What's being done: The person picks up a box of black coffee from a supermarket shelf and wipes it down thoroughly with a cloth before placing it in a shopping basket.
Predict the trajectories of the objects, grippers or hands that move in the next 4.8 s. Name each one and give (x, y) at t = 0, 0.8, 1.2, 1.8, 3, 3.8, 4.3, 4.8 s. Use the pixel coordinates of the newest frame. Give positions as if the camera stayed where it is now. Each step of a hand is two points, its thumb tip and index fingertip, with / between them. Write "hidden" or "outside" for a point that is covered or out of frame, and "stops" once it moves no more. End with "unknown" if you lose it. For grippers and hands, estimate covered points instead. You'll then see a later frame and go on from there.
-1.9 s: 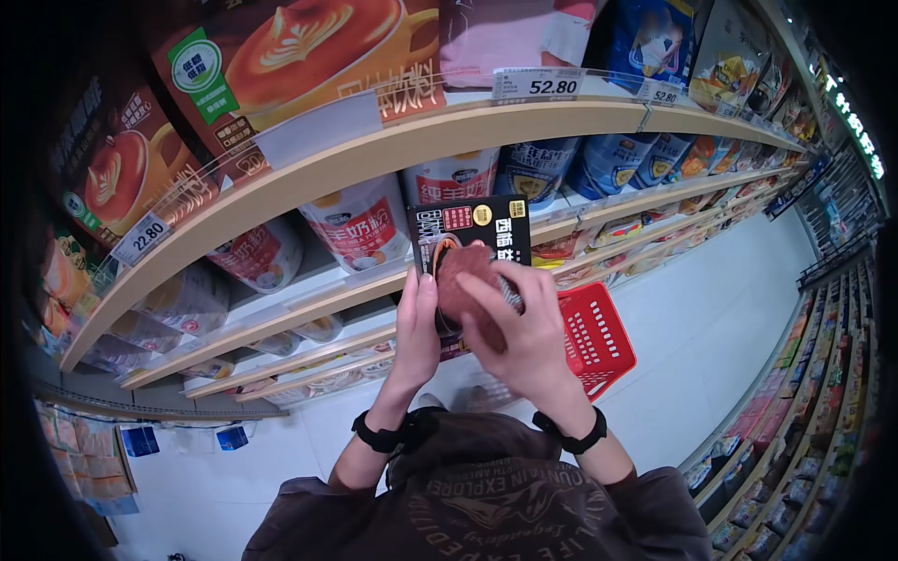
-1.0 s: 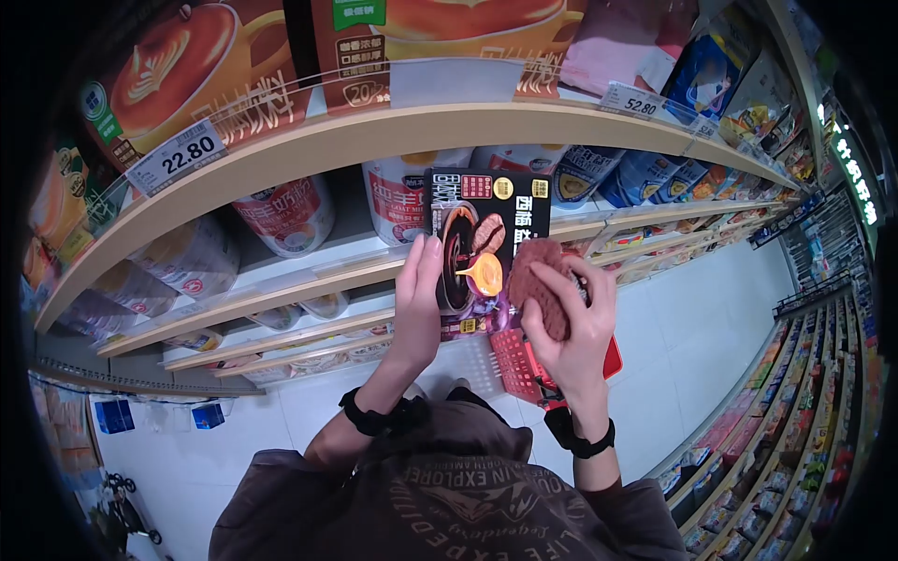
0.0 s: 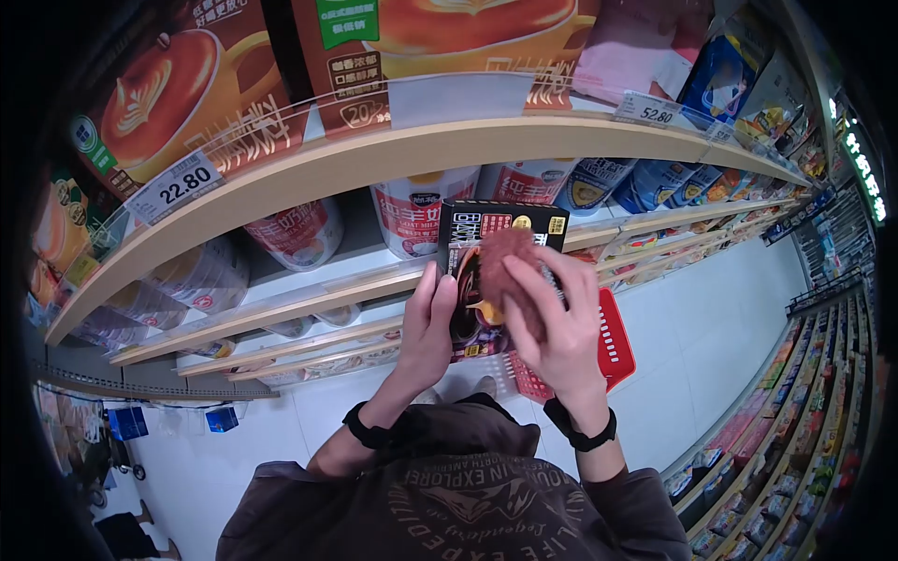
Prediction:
black and purple coffee box: (497, 276) (496, 280) (487, 281) (484, 299) (483, 313) (509, 301) (469, 319) (476, 335)
reddish-brown cloth: (509, 273) (505, 272) (576, 271) (554, 292) (532, 312) (509, 325) (566, 309) (532, 297)
left hand: (445, 275)/(463, 259) (452, 286)/(465, 273) (452, 302)/(452, 268) (461, 315)/(470, 279) (461, 326)/(474, 294) (467, 326)/(470, 293) (426, 304)/(447, 285) (445, 296)/(471, 282)
right hand: (502, 307)/(499, 270) (525, 282)/(528, 244) (551, 288)/(564, 254) (572, 314)/(571, 279) (538, 335)/(529, 302) (517, 356)/(510, 325) (560, 327)/(561, 279) (543, 317)/(537, 284)

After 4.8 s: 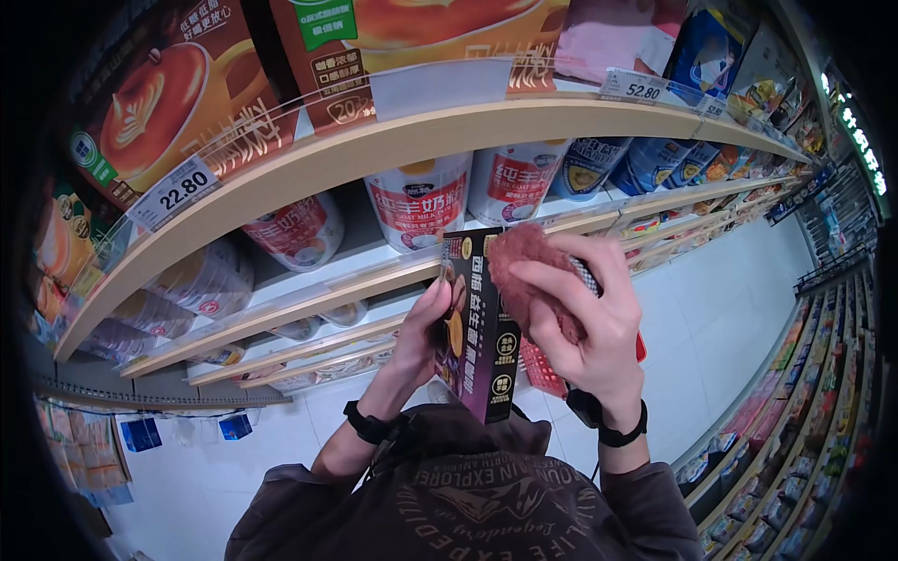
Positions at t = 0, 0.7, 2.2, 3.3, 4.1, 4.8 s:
black and purple coffee box: (480, 323) (470, 317) (484, 291) (479, 303) (485, 301) (458, 304)
reddish-brown cloth: (529, 276) (519, 288) (551, 311) (533, 305) (496, 356) (477, 400)
left hand: (446, 284)/(472, 271) (436, 280)/(458, 266) (457, 282)/(462, 250) (460, 281)/(462, 252) (474, 296)/(460, 247) (432, 290)/(445, 269)
right hand: (543, 297)/(533, 263) (528, 311)/(515, 287) (526, 309)/(544, 281) (516, 316)/(539, 267) (510, 372)/(503, 357) (496, 409)/(480, 399)

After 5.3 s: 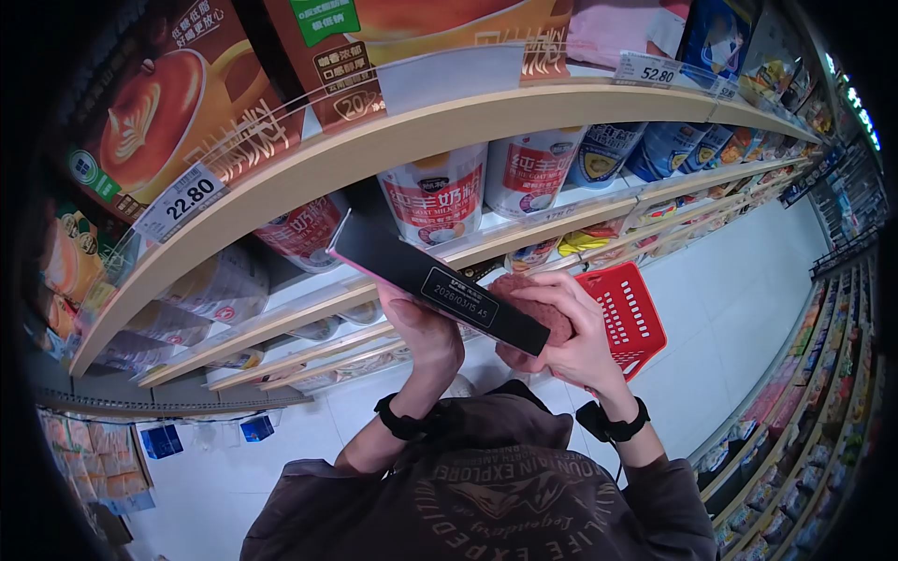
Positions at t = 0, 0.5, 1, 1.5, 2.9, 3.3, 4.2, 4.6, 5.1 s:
black and purple coffee box: (441, 285) (453, 277) (465, 291) (470, 267) (521, 256) (542, 253) (565, 264) (591, 237) (616, 227)
reddish-brown cloth: (535, 307) (569, 259) (573, 262) (587, 272) (612, 272) (525, 265) (611, 224) (629, 231) (696, 239)
left hand: (395, 296)/(407, 254) (490, 278)/(468, 263) (503, 281)/(479, 265) (489, 295)/(468, 274) (486, 270)/(494, 253) (499, 276)/(508, 266) (539, 281)/(541, 271) (558, 240)/(561, 232) (596, 265)/(582, 222)
right hand: (519, 346)/(521, 292) (541, 310)/(548, 259) (552, 316)/(560, 263) (557, 303)/(573, 249) (586, 283)/(609, 235) (523, 303)/(527, 250) (595, 244)/(621, 198) (625, 256)/(636, 213) (684, 246)/(700, 214)

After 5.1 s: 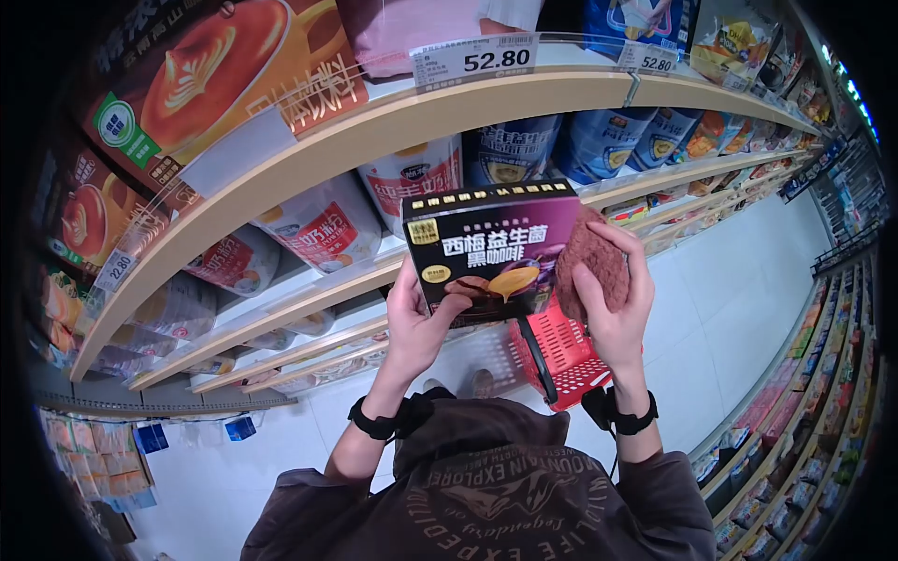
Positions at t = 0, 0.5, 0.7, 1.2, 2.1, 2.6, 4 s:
black and purple coffee box: (491, 252) (534, 267) (544, 260) (495, 252) (532, 288) (506, 273) (516, 282)
reddish-brown cloth: (591, 264) (613, 259) (543, 293) (620, 245) (627, 257) (631, 263) (579, 336)
left hand: (465, 297)/(445, 250) (486, 290)/(489, 258) (484, 294)/(489, 262) (473, 282)/(460, 254) (494, 313)/(511, 289) (482, 301)/(467, 271) (495, 273)/(473, 215)
right hand: (576, 272)/(595, 231) (609, 289)/(618, 243) (549, 330)/(549, 286) (615, 251)/(624, 217) (584, 253)/(564, 243) (631, 254)/(632, 223) (545, 345)/(552, 300)

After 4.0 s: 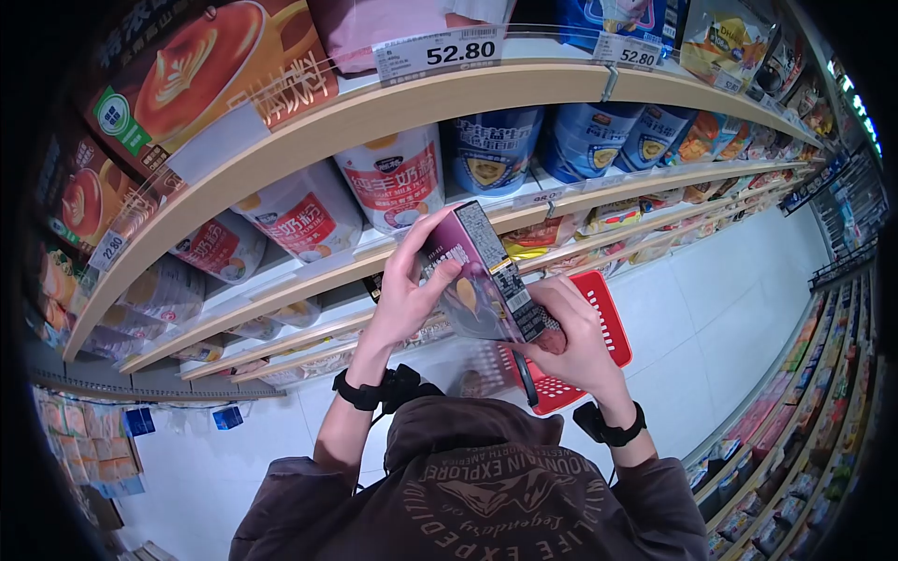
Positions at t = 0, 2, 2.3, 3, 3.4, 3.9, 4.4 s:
black and purple coffee box: (484, 276) (458, 276) (458, 273) (456, 270) (471, 260) (494, 273) (489, 319)
reddish-brown cloth: (547, 334) (511, 347) (510, 345) (509, 341) (532, 334) (586, 278) (512, 289)
right hand: (513, 342)/(520, 295) (488, 345)/(489, 309) (488, 345)/(488, 307) (487, 340)/(487, 301) (492, 335)/(500, 294) (554, 282)/(586, 238) (520, 301)/(523, 263)

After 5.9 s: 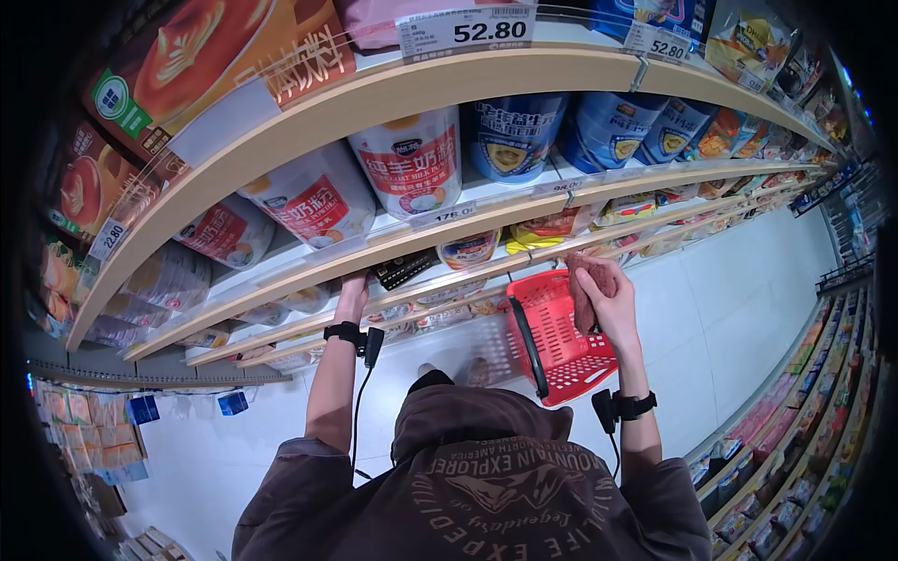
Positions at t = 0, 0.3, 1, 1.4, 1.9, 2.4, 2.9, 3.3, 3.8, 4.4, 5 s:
reddish-brown cloth: (586, 290) (598, 301) (598, 306) (611, 318) (604, 321) (612, 316) (587, 302) (595, 305) (592, 307) (553, 301) (518, 294)
left hand: (365, 255)/(361, 249) (381, 253)/(376, 249) (391, 253)/(386, 250) (401, 245)/(396, 241) (407, 240)/(401, 235) (402, 229)/(396, 224) (409, 258)/(397, 250) (405, 266)/(392, 256) (414, 267)/(398, 253) (469, 294)/(461, 272) (505, 318)/(499, 272)
right hand: (581, 274)/(585, 262) (593, 285)/(596, 275) (590, 292)/(596, 281) (604, 303)/(610, 297) (596, 307)/(603, 300) (603, 301)/(608, 293) (579, 287)/(585, 276) (592, 289)/(597, 278) (588, 292)/(592, 282) (543, 310)/(558, 277) (508, 306)/(515, 279)

